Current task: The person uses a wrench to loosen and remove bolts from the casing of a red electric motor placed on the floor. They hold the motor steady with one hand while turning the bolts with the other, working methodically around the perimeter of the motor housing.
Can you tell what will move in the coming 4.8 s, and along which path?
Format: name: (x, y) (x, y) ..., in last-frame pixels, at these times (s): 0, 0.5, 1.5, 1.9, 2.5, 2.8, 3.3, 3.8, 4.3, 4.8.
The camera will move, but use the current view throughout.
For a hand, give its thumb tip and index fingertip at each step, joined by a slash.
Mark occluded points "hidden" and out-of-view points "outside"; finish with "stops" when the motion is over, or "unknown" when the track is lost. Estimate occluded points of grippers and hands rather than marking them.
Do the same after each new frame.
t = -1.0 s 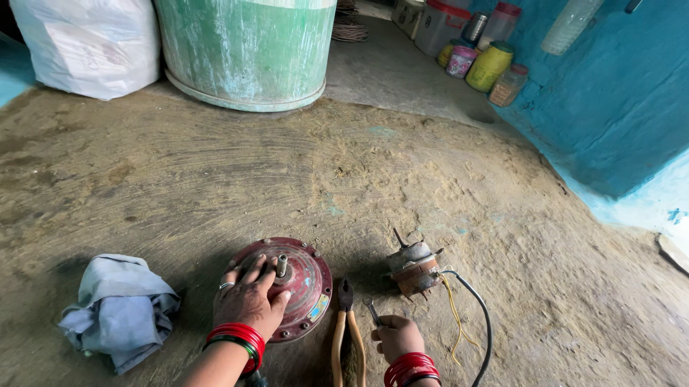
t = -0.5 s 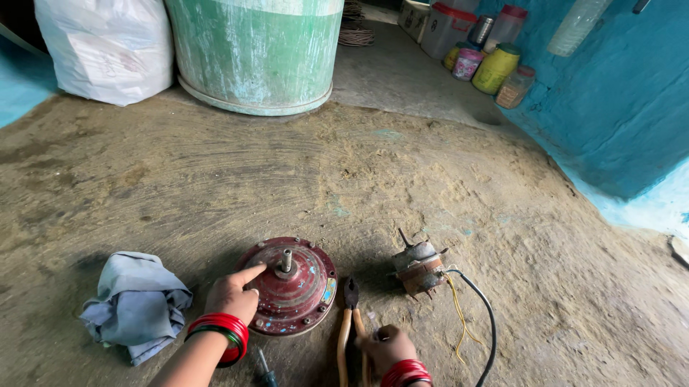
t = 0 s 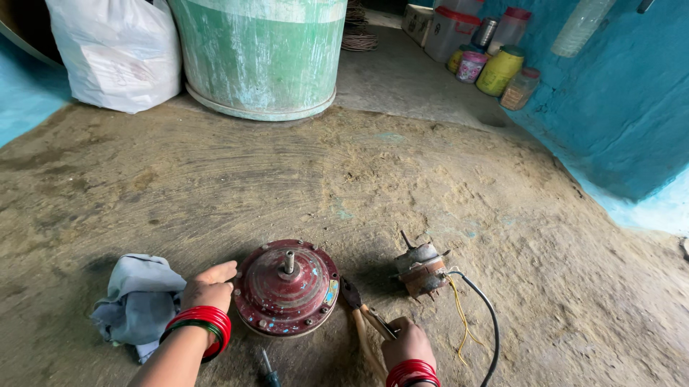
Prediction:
red round motor housing: (287, 287) (287, 287) (290, 284) (288, 284) (287, 284) (285, 283) (284, 287) (287, 287) (296, 268) (302, 267)
small metal wrench: (382, 325) (369, 316) (346, 318) (346, 316) (348, 312) (351, 304) (353, 294) (351, 286) (365, 263) (368, 264)
pliers with tan handles: (363, 325) (342, 300) stops
left hand: (229, 284)/(236, 261) (279, 328)/(274, 265) (299, 339)/(283, 259) (303, 340)/(284, 258) (306, 325)/(283, 256) (317, 318)/(281, 256) (306, 292)/(272, 261) (264, 265)/(251, 262) (268, 248)/(264, 246) (267, 252)/(261, 243)
right hand: (387, 341)/(389, 329) (367, 322)/(373, 324) (358, 323)/(358, 331) (361, 323)/(359, 328) (361, 320)/(361, 324) (360, 310)/(360, 316) (355, 300)/(347, 311) (325, 299)/(332, 292) (337, 279)/(350, 277) (341, 281)/(349, 273)

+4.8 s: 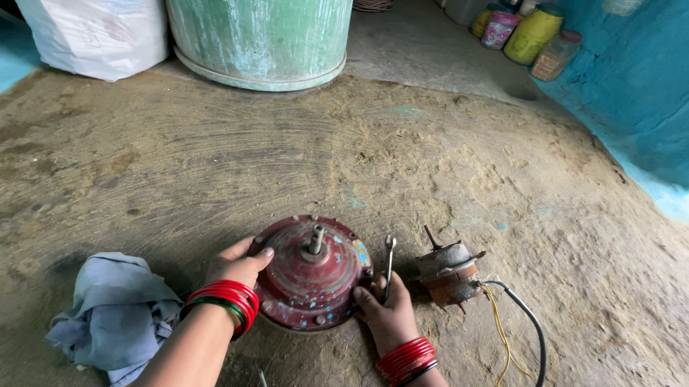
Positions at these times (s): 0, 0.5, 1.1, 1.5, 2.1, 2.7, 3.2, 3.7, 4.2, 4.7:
red round motor housing: (310, 271) (297, 289) (301, 288) (298, 289) (298, 289) (294, 291) (294, 291) (297, 291) (295, 291) (291, 294)
small metal wrench: (389, 268) (370, 283) (377, 283) (369, 301) (372, 300) (366, 300) (367, 306) (368, 310) (365, 302) (368, 304)
left hand: (269, 252)/(261, 240) (258, 271)/(246, 257) (297, 308)/(257, 245) (312, 336)/(284, 251) (313, 337)/(289, 252) (315, 338)/(289, 255) (322, 331)/(282, 256) (307, 339)/(286, 259) (317, 336)/(287, 259) (311, 338)/(275, 265)
right hand: (357, 289)/(366, 278) (340, 308)/(350, 291) (382, 285)/(377, 301) (382, 311)/(386, 313) (381, 306)/(379, 307) (373, 307)/(371, 315) (375, 311)/(367, 326) (376, 316)/(369, 329) (371, 306)/(367, 320) (376, 312)/(372, 325)

